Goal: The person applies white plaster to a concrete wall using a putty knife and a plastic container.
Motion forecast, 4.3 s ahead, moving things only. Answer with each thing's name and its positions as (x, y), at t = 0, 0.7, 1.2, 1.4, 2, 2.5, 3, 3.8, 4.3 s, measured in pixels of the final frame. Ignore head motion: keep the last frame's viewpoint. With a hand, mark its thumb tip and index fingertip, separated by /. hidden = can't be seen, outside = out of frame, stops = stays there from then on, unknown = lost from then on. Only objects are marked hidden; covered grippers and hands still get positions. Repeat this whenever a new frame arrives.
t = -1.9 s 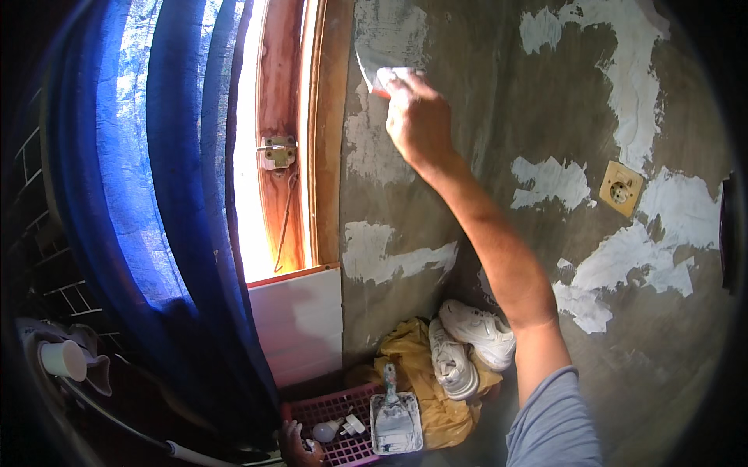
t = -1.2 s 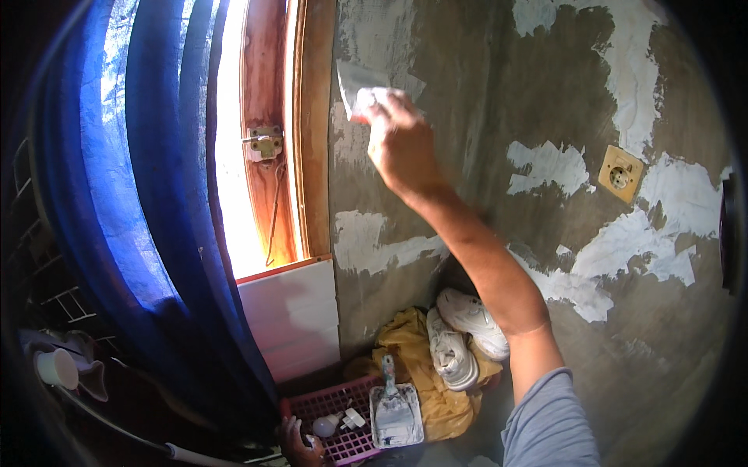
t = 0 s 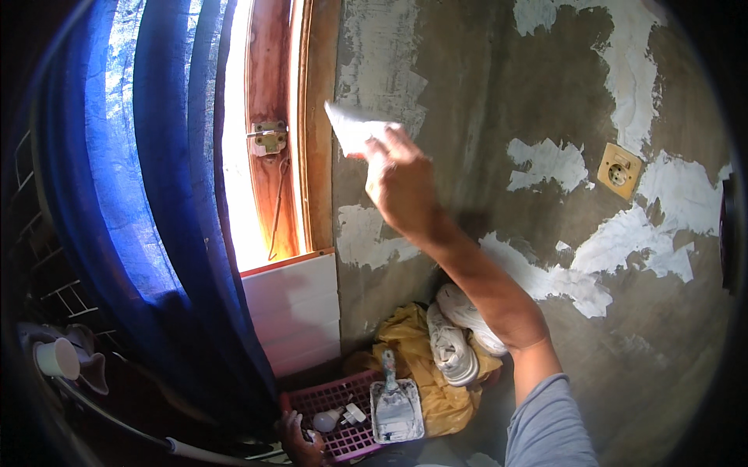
putty scraper with red grip: (353, 131) (402, 73) (394, 111) (402, 61) (390, 134) (382, 166) (367, 145) (391, 150) (400, 147)
right hand: (368, 158)/(359, 144) (421, 97)/(407, 75) (421, 135)/(406, 115) (426, 84)/(413, 63) (411, 159)/(402, 136) (396, 185)/(390, 161) (391, 162)/(379, 144) (398, 183)/(394, 155) (398, 176)/(395, 158)

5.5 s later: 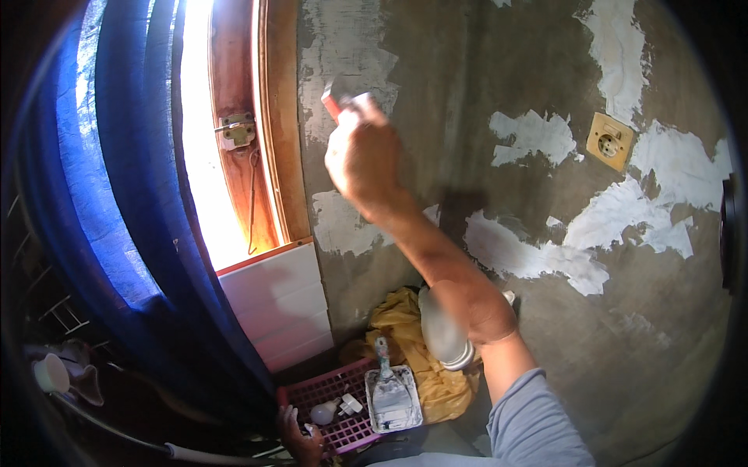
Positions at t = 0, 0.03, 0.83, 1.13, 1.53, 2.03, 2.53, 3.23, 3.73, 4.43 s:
putty scraper with red grip: (333, 100) (320, 107) (352, 157) (357, 153) (385, 104) (379, 136) (379, 106) (344, 87) (331, 183) (353, 160)
right hand: (343, 124)/(340, 112) (339, 128)/(335, 115) (368, 178)/(355, 160) (366, 171)/(356, 151) (398, 132)/(390, 109) (392, 159)/(382, 136) (399, 130)/(384, 110) (375, 112)/(356, 95) (354, 199)/(340, 188) (375, 176)/(361, 158)

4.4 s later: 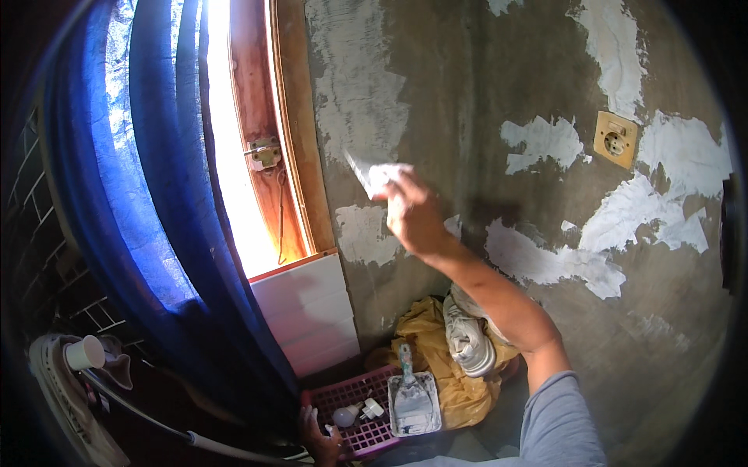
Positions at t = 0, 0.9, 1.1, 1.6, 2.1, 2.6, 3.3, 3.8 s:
putty scraper with red grip: (372, 176) (362, 15) outside (332, 18) outside outside outside (335, 59)
right hand: (393, 190)/(378, 174) (382, 51)/(373, 24) (362, 24)/outside (348, 22)/(339, 11) outside outside (366, 0)/outside (372, 64)/(347, 53)

